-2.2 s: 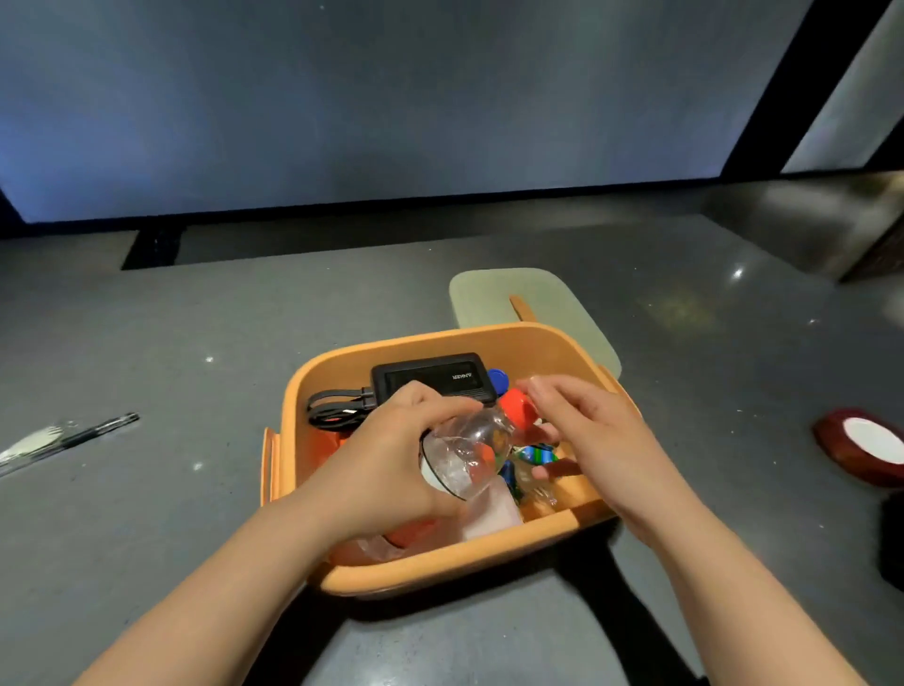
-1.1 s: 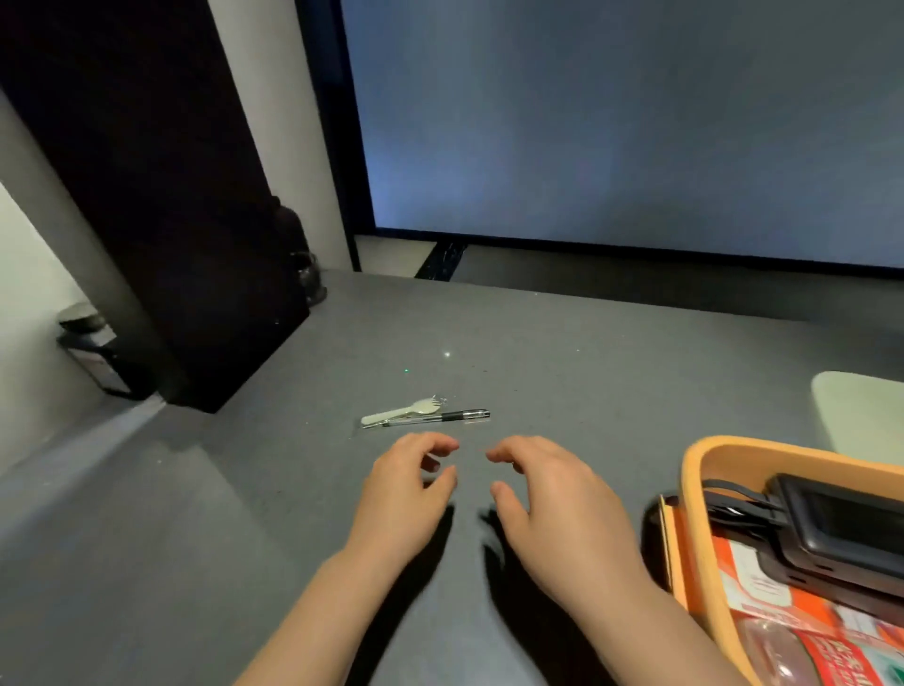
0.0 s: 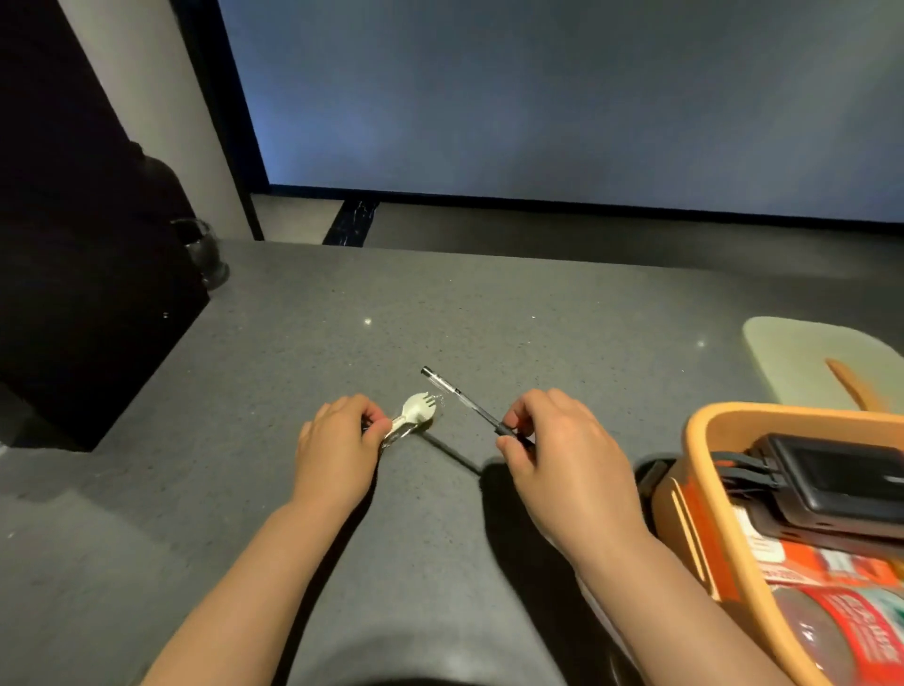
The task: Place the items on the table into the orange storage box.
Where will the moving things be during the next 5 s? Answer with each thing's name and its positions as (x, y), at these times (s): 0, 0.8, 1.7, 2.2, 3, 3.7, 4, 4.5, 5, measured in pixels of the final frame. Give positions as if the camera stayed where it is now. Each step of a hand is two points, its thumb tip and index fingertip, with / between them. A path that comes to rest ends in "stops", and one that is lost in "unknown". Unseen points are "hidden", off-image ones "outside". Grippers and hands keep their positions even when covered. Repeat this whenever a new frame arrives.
wrapped white plastic spork: (407, 416) outside outside outside outside outside hidden hidden hidden
black and clear pen: (473, 406) outside outside outside outside hidden hidden hidden hidden
orange storage box: (798, 545) (798, 545) (798, 545) (798, 545) (691, 487) (590, 438) (630, 535) stops
cream lid with orange handle: (833, 368) (833, 368) (833, 368) (833, 368) (833, 368) (833, 368) (833, 368) (813, 411) (841, 361)
left hand: (383, 415)/(382, 422) outside outside outside (659, 497)/(652, 468) (786, 452)/(782, 428) (838, 455)/(825, 433) (833, 453)/(815, 416) (840, 451)/(837, 421)
right hand: (499, 426)/(507, 418) outside outside outside outside (792, 418)/(809, 378) (881, 420)/(888, 394) (864, 391)/(872, 393) outside

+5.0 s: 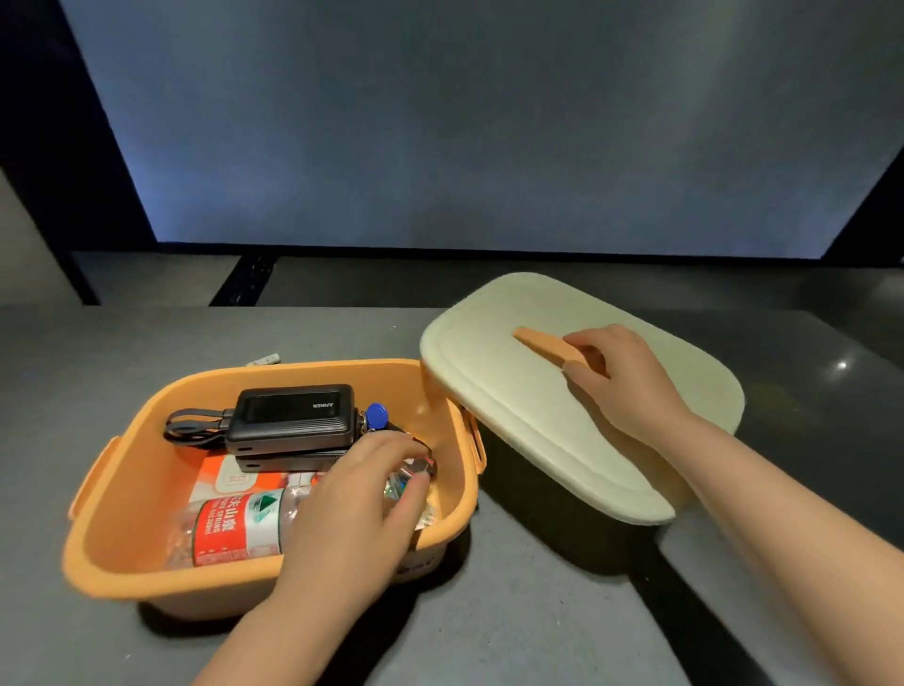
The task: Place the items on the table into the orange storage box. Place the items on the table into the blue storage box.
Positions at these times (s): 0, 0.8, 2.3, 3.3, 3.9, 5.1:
cream lid with orange handle: (579, 385) (297, 462) (312, 457) (343, 453) (345, 454) (311, 444)
left hand: (429, 475)/(437, 447) (229, 477)/(242, 450) (276, 424)/(285, 388) (154, 442)/(126, 418) (150, 439)/(129, 416) (204, 366)/(216, 348)
right hand: (562, 357)/(563, 334) (302, 434)/(290, 410) (315, 475)/(344, 394) (218, 451)/(219, 407) (219, 449)/(219, 407) (237, 355)/(263, 332)

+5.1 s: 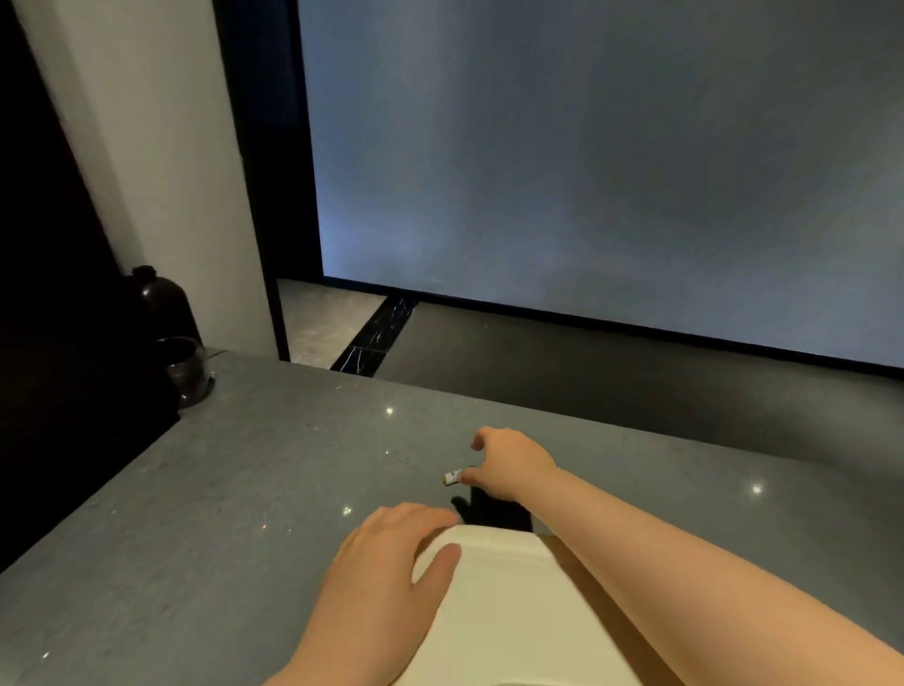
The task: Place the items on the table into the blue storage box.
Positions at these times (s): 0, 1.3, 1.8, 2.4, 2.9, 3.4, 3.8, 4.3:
white AA battery: (456, 477) outside hidden hidden hidden hidden hidden hidden
left hand: (462, 535)/(472, 506) outside unknown
right hand: (452, 476)/(475, 444) outside unknown

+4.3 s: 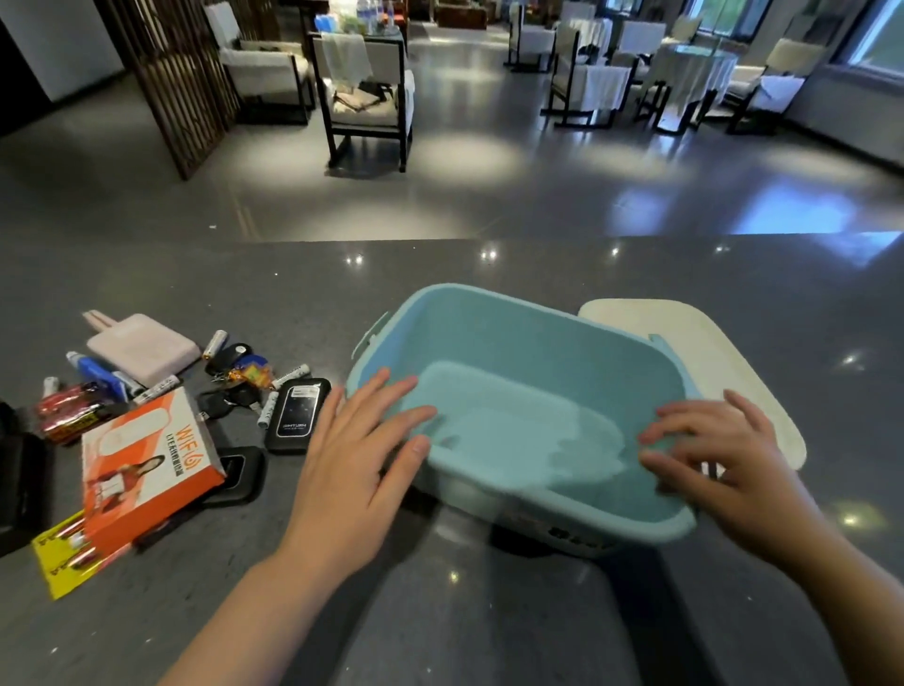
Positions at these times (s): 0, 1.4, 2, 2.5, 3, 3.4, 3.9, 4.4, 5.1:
black pocket WiFi device: (229, 475) (229, 475) (223, 522) (220, 540) (104, 472) (368, 349) (498, 385) (574, 413) (572, 418)
black pocket WiFi device with white sticker: (298, 414) (298, 414) (295, 412) (309, 480) (270, 480) (545, 378) (551, 426) (569, 441) (569, 441)
left hand: (420, 436)/(438, 417) (170, 474)/(185, 452) (232, 537)/(244, 459) (225, 610)/(228, 474) (131, 554)/(112, 413) (392, 424)/(377, 293) (517, 441)/(517, 343) (569, 451)/(571, 386) (325, 337)/(335, 312)
right hand: (637, 457)/(659, 492) (203, 510)/(215, 426) (270, 436)/(275, 386) (270, 518)/(280, 414) (187, 560)/(241, 401) (496, 446)/(514, 317) (562, 467)/(544, 397) (594, 413)/(577, 357) (409, 380)/(401, 344)

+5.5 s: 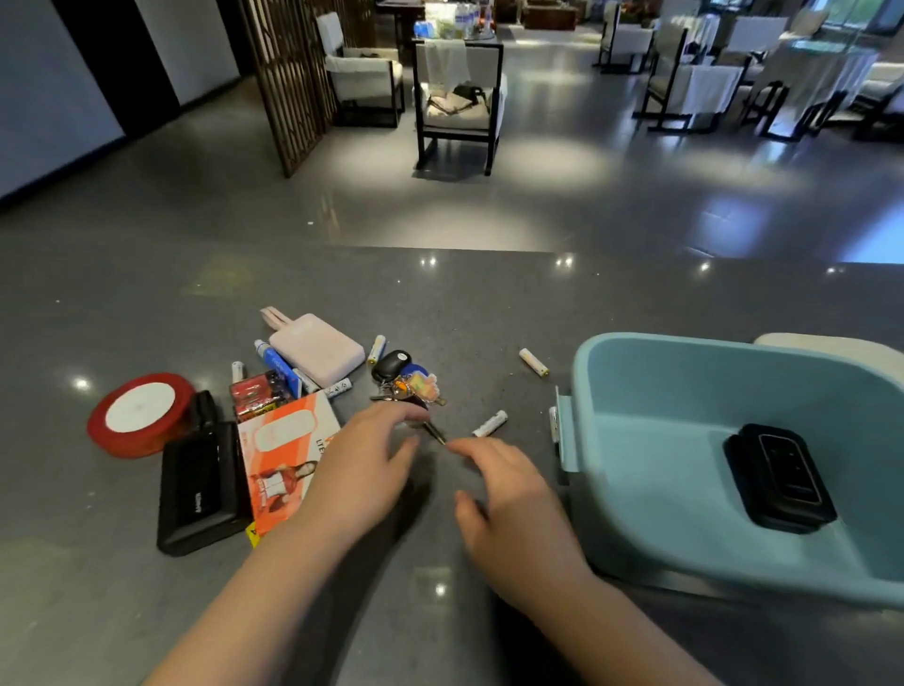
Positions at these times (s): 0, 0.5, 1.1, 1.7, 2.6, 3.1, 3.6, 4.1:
white AA battery: (490, 423) (462, 429) (431, 437) (439, 439) (615, 443) (687, 445) stops
white AA battery: (554, 424) (519, 437) (495, 445) (480, 496) (743, 442) (714, 451) stops
left hand: (416, 434)/(433, 409) (477, 432)/(508, 410) (452, 456)/(453, 408) (459, 461)/(453, 403) (716, 462)/(696, 421) (724, 433)/(703, 397) (440, 416)/(445, 397) (448, 400)/(450, 384)
right hand: (461, 493)/(442, 441) (522, 406)/(536, 359) (509, 457)/(501, 419) (449, 519)/(477, 473) (730, 478)/(734, 429) (728, 448)/(714, 397) (558, 333)/(538, 317) (553, 380)/(511, 351)

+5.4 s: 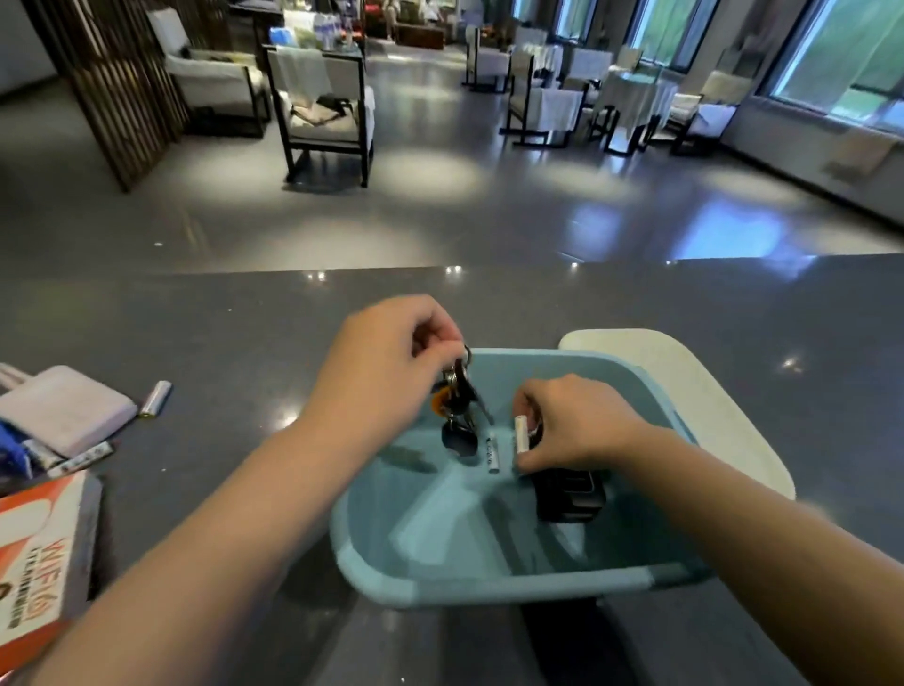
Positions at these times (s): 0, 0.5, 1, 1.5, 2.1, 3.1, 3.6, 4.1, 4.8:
white AA battery with yellow end: (521, 434) (501, 449) (506, 463) (506, 463) (506, 463) hidden hidden hidden hidden
bunch of keys with black fob and colorful charm: (458, 406) (429, 478) (419, 467) (419, 467) (419, 467) (419, 467) hidden hidden hidden
black power bank with cable loop: outside outside outside outside outside (334, 398) (457, 429) (464, 474) (458, 471)
orange and white WiFi product box: (40, 563) (40, 563) (40, 563) outside (78, 534) (545, 454) (572, 472) (598, 540) (598, 540)
left hand: (460, 347)/(458, 346) (432, 417)/(436, 405) outside outside outside (375, 446)/(319, 315) (497, 459)/(459, 356) (477, 537)/(464, 423) (464, 543)/(459, 441)
right hand: (519, 465)/(520, 421) (500, 467)/(501, 435) (27, 575)/(37, 522) (4, 599)/(75, 546) (19, 575)/(161, 471) (502, 478)/(568, 405) (530, 488)/(589, 418) (503, 524)/(448, 434) (480, 531)/(446, 441)

